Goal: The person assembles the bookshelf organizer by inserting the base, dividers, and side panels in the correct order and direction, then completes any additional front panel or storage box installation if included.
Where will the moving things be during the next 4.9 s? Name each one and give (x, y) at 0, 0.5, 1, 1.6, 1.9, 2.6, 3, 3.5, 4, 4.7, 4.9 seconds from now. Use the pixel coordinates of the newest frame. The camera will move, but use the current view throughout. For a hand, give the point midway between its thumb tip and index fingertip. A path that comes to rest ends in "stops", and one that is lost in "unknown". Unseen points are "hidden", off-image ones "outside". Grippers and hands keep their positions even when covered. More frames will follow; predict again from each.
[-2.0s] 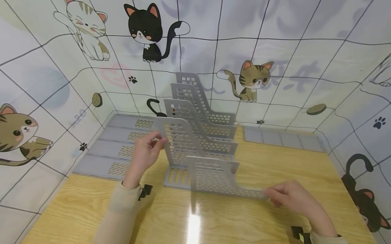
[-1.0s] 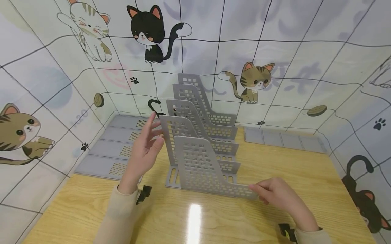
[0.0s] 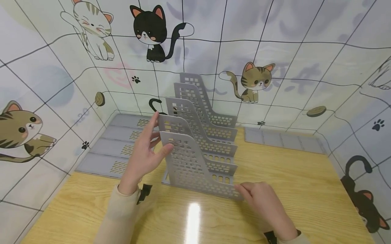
grey perforated side panel: (190, 168) (189, 169) (188, 169) (181, 172) (181, 171) (182, 172) (182, 170) (184, 168) (182, 168) (180, 176) (193, 181)
grey organizer rack with dividers: (200, 134) (200, 134) (200, 134) (200, 134) (200, 134) (200, 134) (202, 134) (203, 135) (202, 134) (199, 132) (209, 132)
left hand: (168, 129) (166, 129) (172, 160) (179, 175) (179, 175) (156, 138) (166, 119) (163, 122) (158, 123) (133, 134) (141, 143)
right hand: (243, 194) (239, 195) (244, 197) (237, 198) (236, 197) (238, 192) (237, 177) (240, 172) (236, 169) (241, 152) (256, 150)

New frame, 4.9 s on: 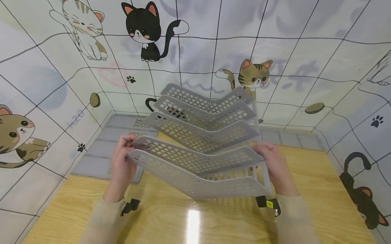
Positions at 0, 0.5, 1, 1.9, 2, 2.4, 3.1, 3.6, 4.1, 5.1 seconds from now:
grey perforated side panel: (191, 183) (219, 198) (234, 206) (252, 190) (253, 186) (258, 182) (258, 182) (261, 182) (264, 184) (258, 186)
grey organizer rack with dividers: (206, 133) (231, 140) (240, 145) (250, 137) (250, 136) (250, 134) (250, 134) (252, 134) (253, 134) (244, 135)
large flat grey panel with vents: (109, 144) (119, 145) (118, 145) (154, 151) stops
left hand: (137, 145) (147, 154) (147, 156) (180, 169) (182, 170) (184, 167) (180, 165) unknown
right hand: (255, 150) (274, 149) (284, 153) (286, 135) (285, 133) (298, 123) (215, 170) (232, 185) (235, 187) unknown

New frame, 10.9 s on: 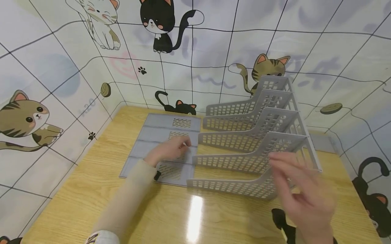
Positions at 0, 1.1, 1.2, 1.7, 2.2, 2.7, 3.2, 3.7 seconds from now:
left hand: (192, 148) (204, 140) (204, 140) (201, 142) (199, 126) (203, 124) (201, 125) (200, 123)
right hand: (274, 163) (309, 137) stops

